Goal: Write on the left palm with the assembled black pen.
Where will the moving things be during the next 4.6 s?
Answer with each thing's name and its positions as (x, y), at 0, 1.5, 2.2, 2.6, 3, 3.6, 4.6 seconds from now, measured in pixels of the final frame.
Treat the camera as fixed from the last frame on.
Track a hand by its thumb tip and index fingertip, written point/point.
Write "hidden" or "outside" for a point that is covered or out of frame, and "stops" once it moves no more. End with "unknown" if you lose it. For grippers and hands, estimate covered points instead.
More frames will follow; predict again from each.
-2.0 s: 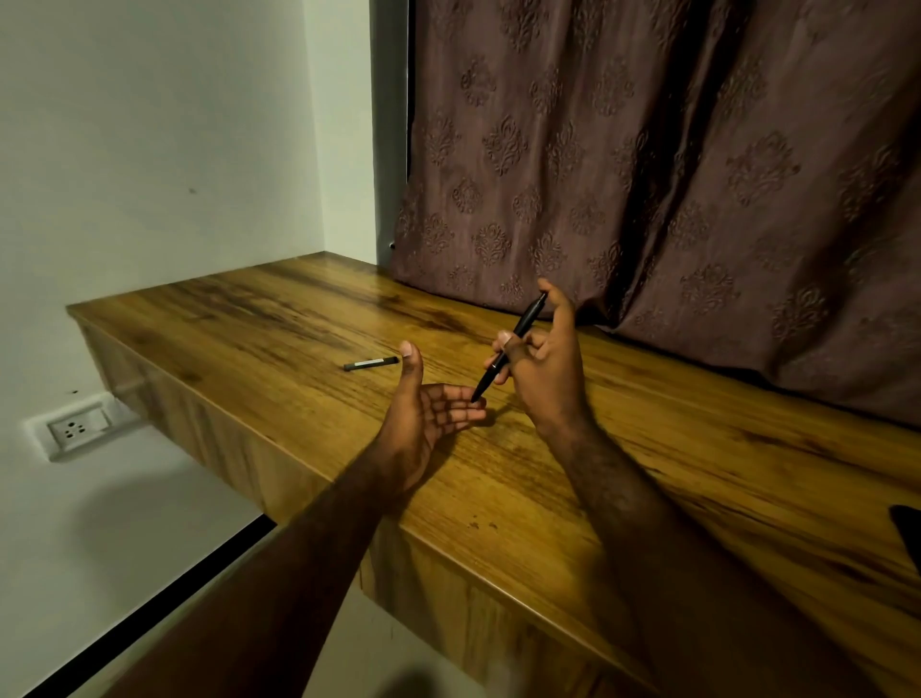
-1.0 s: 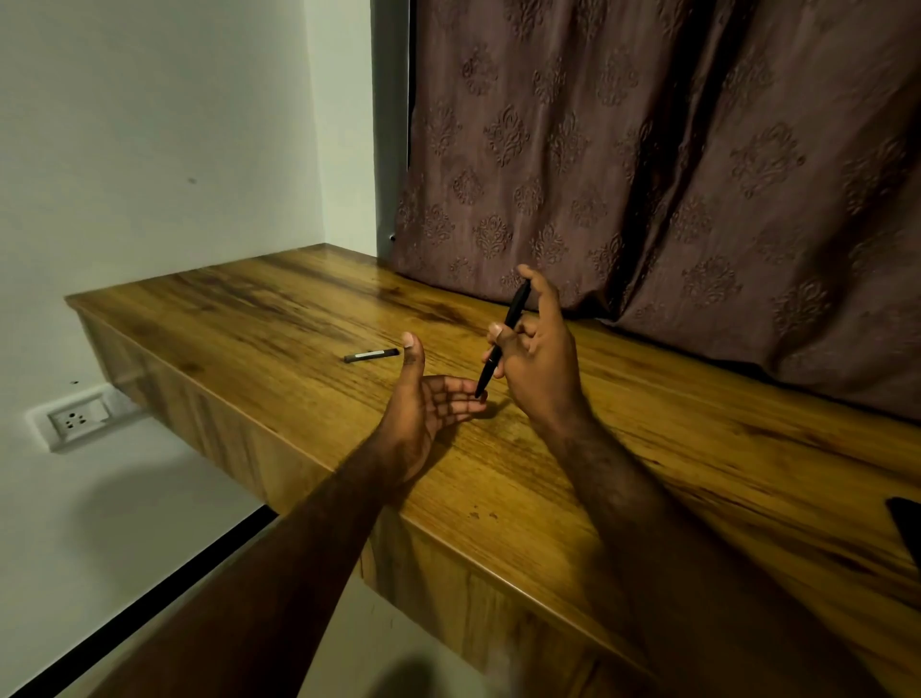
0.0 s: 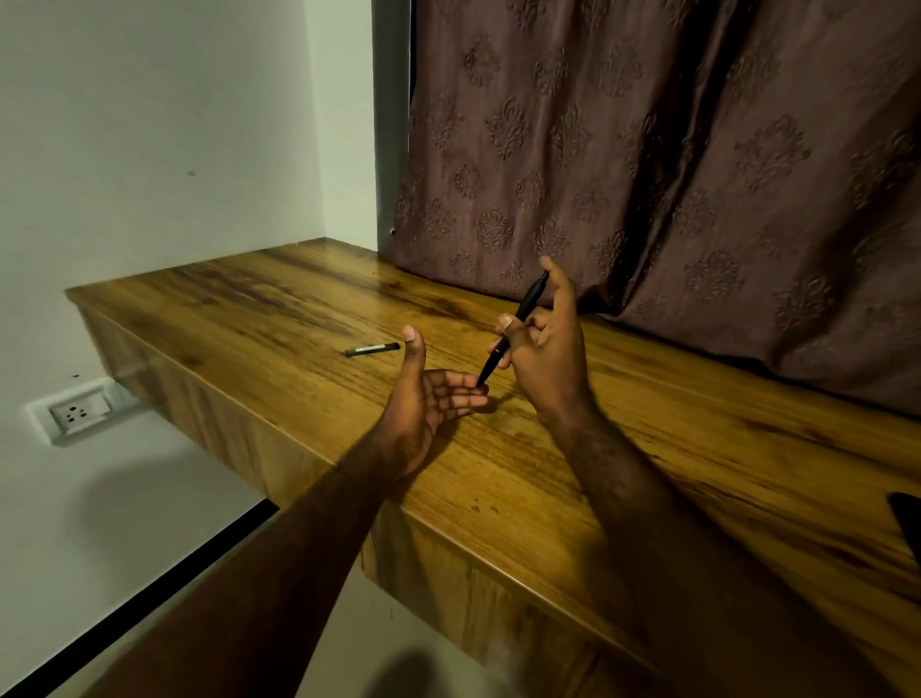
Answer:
black pen: (512, 330) (508, 329) (507, 332) (507, 336) (509, 331) (508, 333) (545, 350)
right hand: (508, 315)/(543, 258) (500, 316)/(531, 252) (500, 319)/(526, 256) (502, 320)/(524, 259) (502, 317)/(533, 256) (500, 317)/(529, 258) (601, 293)/(556, 333)

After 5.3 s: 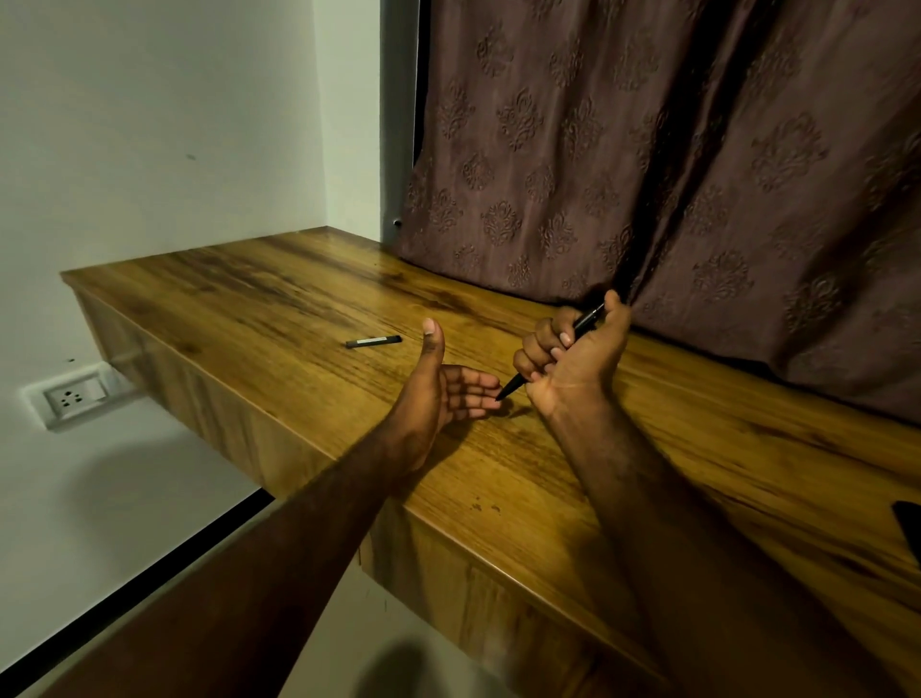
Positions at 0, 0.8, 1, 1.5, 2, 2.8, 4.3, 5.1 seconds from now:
left hand: (430, 326)/(499, 387) (438, 335)/(502, 395) (440, 336)/(502, 397) (441, 336)/(501, 398) (442, 336)/(501, 398) (440, 337)/(499, 400) (442, 336)/(500, 402) (450, 339)/(497, 407)

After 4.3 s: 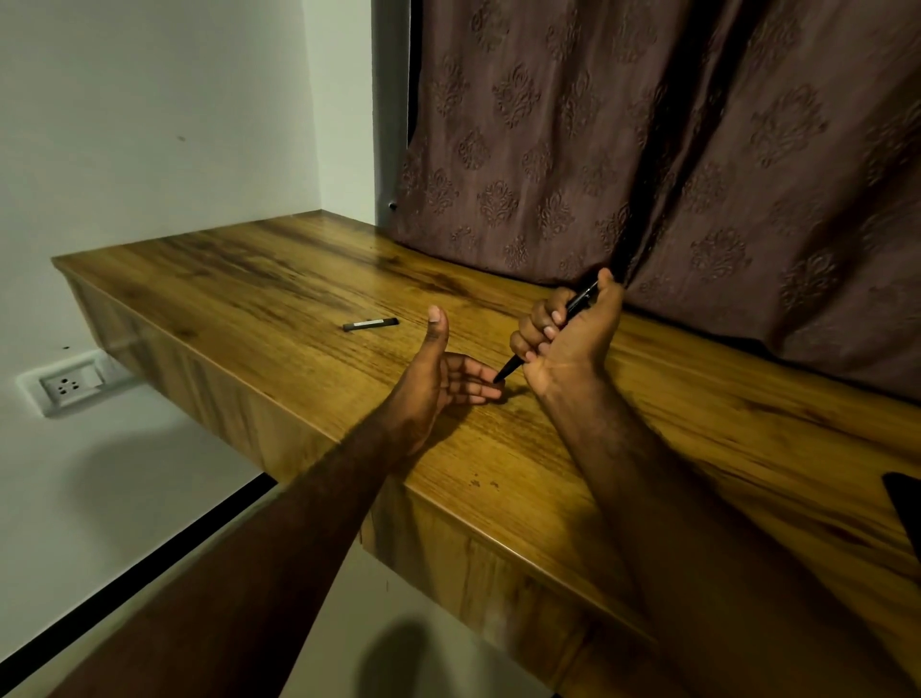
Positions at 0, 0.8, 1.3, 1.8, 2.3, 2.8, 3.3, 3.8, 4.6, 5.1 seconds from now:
black pen: (548, 331) (546, 331) (554, 329) (556, 328) (553, 329) (523, 334) (522, 324) (524, 320) stops
left hand: (439, 315)/(498, 381) (448, 318)/(495, 386) (419, 310)/(494, 362) stops
right hand: (597, 274)/(561, 322) (592, 274)/(559, 321) (608, 271)/(573, 316) (606, 268)/(574, 314) (601, 268)/(571, 315) (546, 284)/(529, 288) (533, 289)/(552, 262) (531, 283)/(555, 250) (524, 278)/(551, 238) (524, 277)/(550, 238)

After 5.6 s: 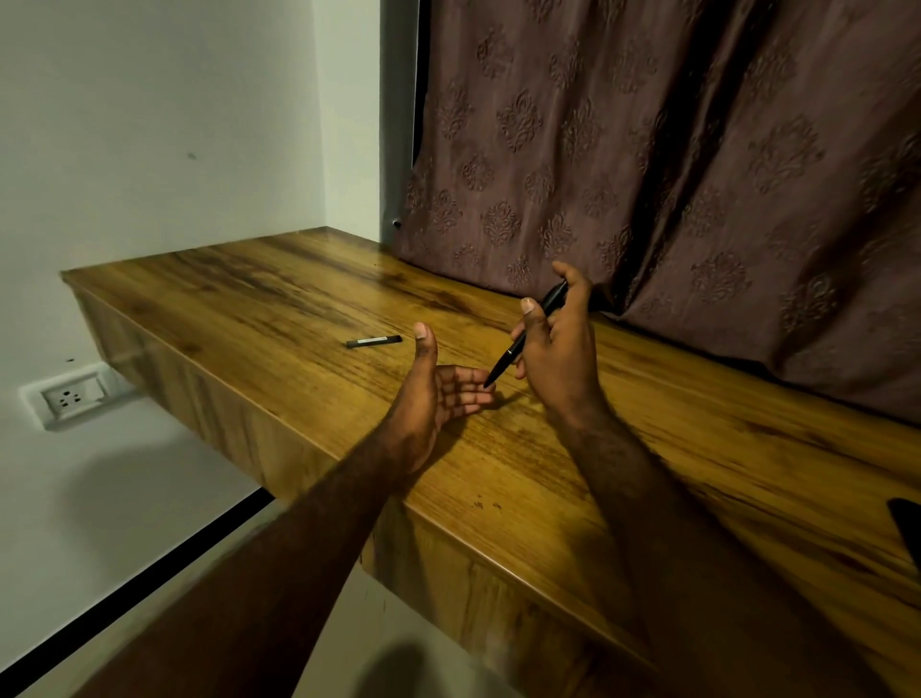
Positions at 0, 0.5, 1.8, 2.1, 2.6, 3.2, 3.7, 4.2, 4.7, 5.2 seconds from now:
black pen: (527, 332) (523, 336) (545, 344) (528, 347) (535, 347) (534, 342) (533, 339) (538, 338) (558, 338) (557, 333)
right hand: (529, 298)/(556, 258) (526, 298)/(548, 261) (563, 313)/(583, 298) (544, 314)/(568, 297) (552, 318)/(576, 303) (550, 312)/(576, 295) (548, 307)/(574, 287) (557, 305)/(580, 287) (584, 310)/(612, 293) (583, 303)/(602, 287)

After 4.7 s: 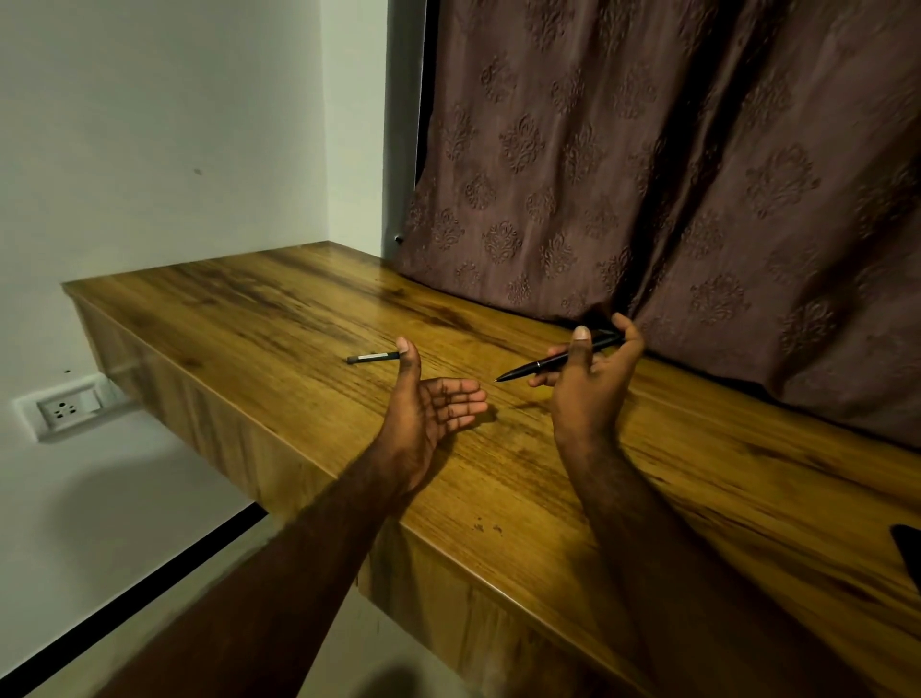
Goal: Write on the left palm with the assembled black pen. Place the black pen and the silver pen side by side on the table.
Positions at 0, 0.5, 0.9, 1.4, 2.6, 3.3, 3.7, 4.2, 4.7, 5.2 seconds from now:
black pen: (560, 358) (558, 353) (549, 353) (542, 354) (523, 361) (460, 379) (403, 381) (380, 365) stops
left hand: (404, 344)/(483, 390) (407, 345)/(480, 388) (409, 346)/(480, 390) (409, 345)/(481, 392) (426, 349)/(479, 393) (399, 376)/(404, 381) (344, 386)/(352, 379) (326, 369)/(333, 362) stops
right hand: (586, 331)/(614, 315) (584, 325)/(603, 309) (572, 324)/(589, 306) (562, 324)/(579, 305) (528, 336)/(555, 309) (477, 367)/(482, 374) (430, 378)/(420, 376) (416, 365)/(401, 356) (417, 360)/(405, 356) (414, 365)/(405, 347)

